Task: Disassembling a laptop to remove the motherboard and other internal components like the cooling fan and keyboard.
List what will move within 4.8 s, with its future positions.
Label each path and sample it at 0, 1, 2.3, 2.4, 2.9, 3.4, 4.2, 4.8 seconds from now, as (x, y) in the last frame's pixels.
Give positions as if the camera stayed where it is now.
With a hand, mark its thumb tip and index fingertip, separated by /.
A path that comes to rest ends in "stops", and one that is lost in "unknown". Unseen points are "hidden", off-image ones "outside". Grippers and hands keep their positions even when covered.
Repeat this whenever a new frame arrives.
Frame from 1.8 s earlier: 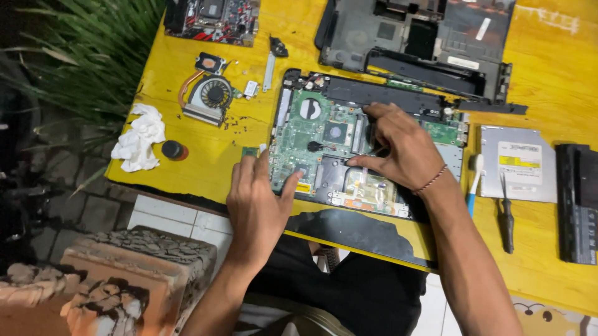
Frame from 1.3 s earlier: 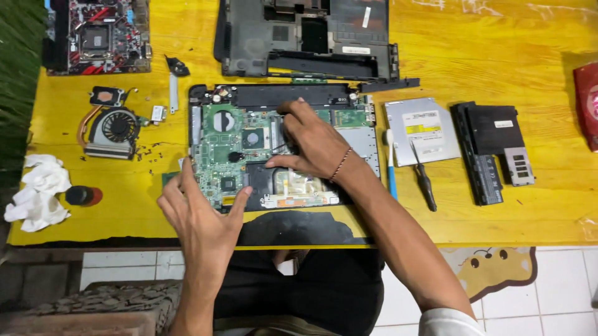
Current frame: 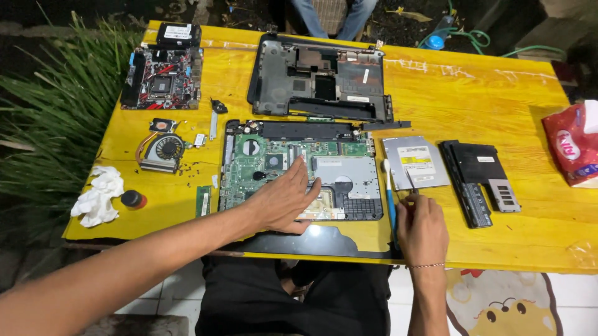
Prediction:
laptop top case with motherboard: (301, 172) (300, 174) (304, 167) (308, 163) (343, 163) (347, 163) (289, 123) (268, 177)
black laptop keyboard: hidden hidden hidden hidden hidden hidden (305, 97) (281, 158)
left hand: (310, 225)/(317, 182) (315, 225)/(331, 187) (312, 202)/(319, 154) (315, 199)/(319, 153) (307, 187)/(315, 174) (336, 204)/(359, 165) (308, 176)/(308, 159) (253, 209)/(253, 200)
right hand: (399, 207)/(409, 202) (357, 234)/(354, 226) (347, 216)/(344, 213) (336, 210)/(334, 191) (350, 174)/(306, 154) (347, 150)/(319, 141) (261, 173)/(299, 87) (232, 211)/(260, 140)

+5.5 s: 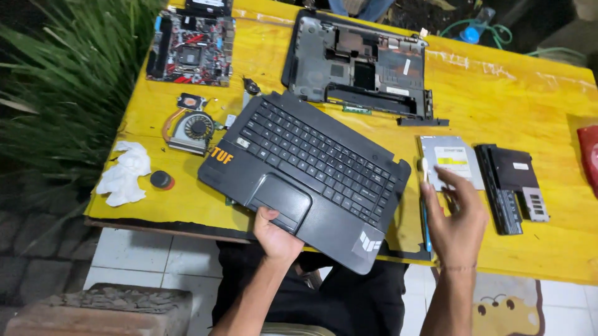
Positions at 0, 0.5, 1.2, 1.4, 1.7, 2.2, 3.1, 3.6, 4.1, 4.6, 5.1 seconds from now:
laptop top case with motherboard: (305, 177) (299, 171) (303, 172) (297, 170) (294, 165) (301, 162) (300, 160) (299, 160) (303, 159) stops
black laptop keyboard: (316, 161) (312, 157) (315, 156) (310, 155) (306, 154) (310, 152) (309, 150) (309, 149) (312, 149) stops
black screwdriver: (449, 196) (449, 196) (486, 200) (431, 203) (415, 220) (393, 228) (393, 222) (387, 232) (383, 244) (381, 237) (363, 247)
left hand: (276, 210)/(278, 186) (271, 211)/(274, 193) (284, 213)/(274, 221) (280, 224)/(280, 200) (273, 222)/(274, 187) (273, 216)/(279, 180) (272, 216)/(279, 181) (271, 215)/(278, 183) (276, 212)/(284, 185) stops
right hand: (423, 185)/(438, 168) (471, 226)/(473, 224) (482, 208)/(492, 206) (436, 217)/(437, 205) (419, 221)/(417, 213) (383, 225)/(382, 220) (379, 214)/(378, 213) (372, 217)/(370, 219) (366, 225)/(368, 223) (373, 230)/(371, 226) (353, 242)/(357, 230)

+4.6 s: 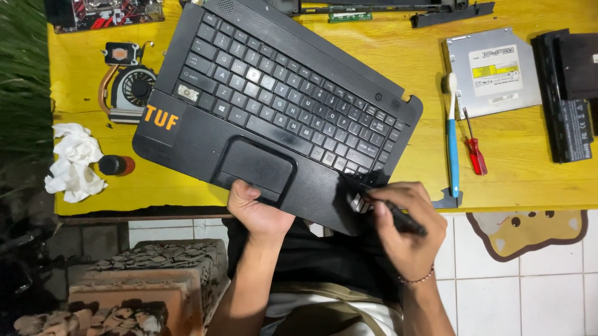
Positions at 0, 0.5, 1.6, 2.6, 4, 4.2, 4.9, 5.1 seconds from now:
laptop top case with motherboard: (278, 114) (279, 114) (276, 123) (290, 120) stops
black laptop keyboard: (290, 98) (290, 99) (290, 106) (303, 101) (300, 100) (299, 98) (301, 100) (303, 103)
black screwdriver: (388, 208) (364, 226) (242, 112) (359, 162) (332, 172) (329, 169) (303, 182) (304, 185)
left hand: (257, 188)/(261, 154) (257, 187)/(261, 154) (260, 185)/(258, 171) (273, 191)/(277, 160) (260, 185)/(269, 151) (259, 184)/(268, 149) (266, 187)/(272, 150) (266, 188)/(272, 152)
right hand: (375, 203)/(374, 196) (349, 222)/(353, 208) (223, 118)/(217, 100) (338, 154)/(338, 151) (313, 170)/(313, 158) (312, 167)/(312, 157) (285, 175)/(282, 168) (287, 182)/(286, 173)

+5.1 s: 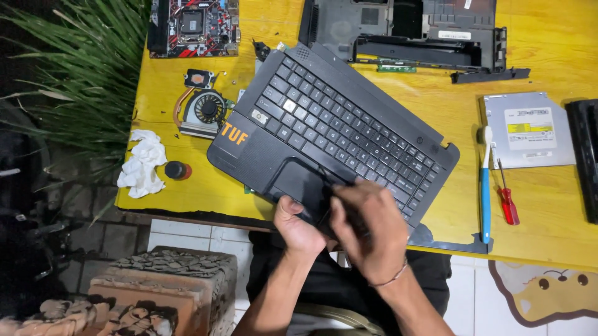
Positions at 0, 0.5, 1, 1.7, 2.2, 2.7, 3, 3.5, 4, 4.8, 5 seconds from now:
laptop top case with motherboard: (333, 149) (334, 152) (336, 153) (337, 153) (336, 157) (336, 158) (338, 157) (343, 160) stops
black laptop keyboard: (346, 135) (347, 136) (350, 136) (350, 138) (350, 139) (351, 140) (353, 138) (360, 145) (356, 138) (359, 143) (360, 143)
black screwdriver: (350, 207) (373, 165) (383, 154) (352, 204) (369, 160) (319, 130) (322, 122) (301, 140) (318, 112) (291, 146) (286, 158)
left hand: (303, 207)/(312, 175) (303, 206)/(312, 171) (304, 208)/(314, 175) (301, 205)/(321, 177) (305, 202)/(313, 176) (304, 203)/(308, 186) (308, 207)/(312, 187) (307, 212)/(319, 179) (312, 215)/(320, 193) (320, 224)/(327, 203) (318, 223)/(326, 201)
right hand: (335, 203)/(335, 194) (351, 162)/(350, 161) (361, 154)/(361, 154) (337, 201)/(341, 184) (346, 157)/(345, 148) (305, 127)/(298, 120) (305, 119)/(298, 116) (285, 138)/(282, 133) (300, 110)/(293, 111) (273, 143)/(274, 134) (267, 154)/(270, 143)

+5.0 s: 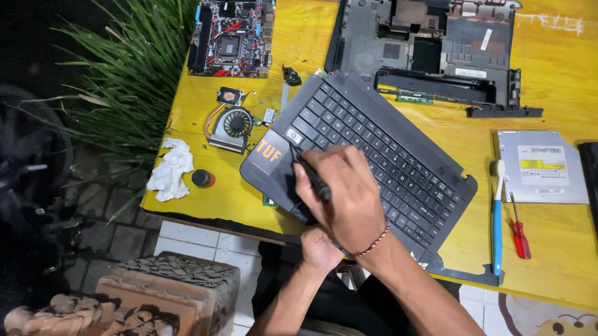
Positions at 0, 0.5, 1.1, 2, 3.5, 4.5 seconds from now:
laptop top case with motherboard: (358, 179) (358, 178) (353, 177) (352, 181) (343, 176) (350, 183)
black laptop keyboard: (373, 166) (374, 164) (368, 158) (369, 157) (367, 162) (368, 197)
black screwdriver: (312, 175) (355, 190) (380, 165) (395, 164) (479, 212) (502, 276)
left hand: (326, 242)/(336, 220) (329, 237)/(334, 218) (326, 230)/(333, 213) (332, 225)/(336, 206) (326, 225)/(332, 198) (328, 218)/(333, 204)
right hand: (296, 170)/(299, 160) (341, 173)/(333, 154) (356, 194)/(370, 179) (383, 189)/(383, 176) (433, 211)/(472, 199) (458, 250)/(502, 262)

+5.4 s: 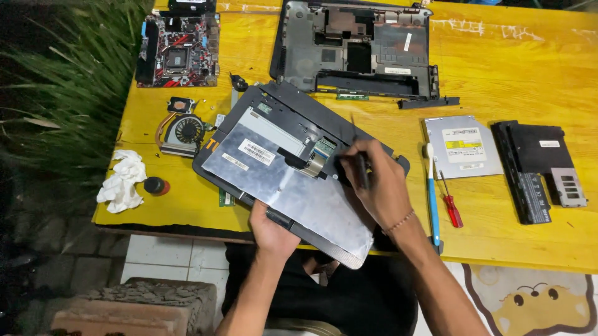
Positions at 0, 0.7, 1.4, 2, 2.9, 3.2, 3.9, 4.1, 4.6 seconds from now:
black laptop keyboard: (288, 194) (291, 194) (291, 194) (284, 193) (475, 160) (476, 156) (470, 154) stops
black screwdriver: (361, 161) (327, 154) (355, 155) (344, 238) (531, 209) (521, 207) (330, 161) (319, 151) (310, 155)
left hand: (272, 192)/(285, 178) (275, 195)/(286, 182) (275, 195)/(285, 180) (274, 199)/(283, 188) (278, 204)/(285, 178) (278, 203)/(286, 179) stops
right hand: (342, 165)/(350, 151) (336, 162)/(321, 143) (343, 161)/(342, 145) (341, 239)/(334, 233) (501, 196)/(525, 194) (496, 190)/(525, 190) (313, 178)/(310, 173) stops

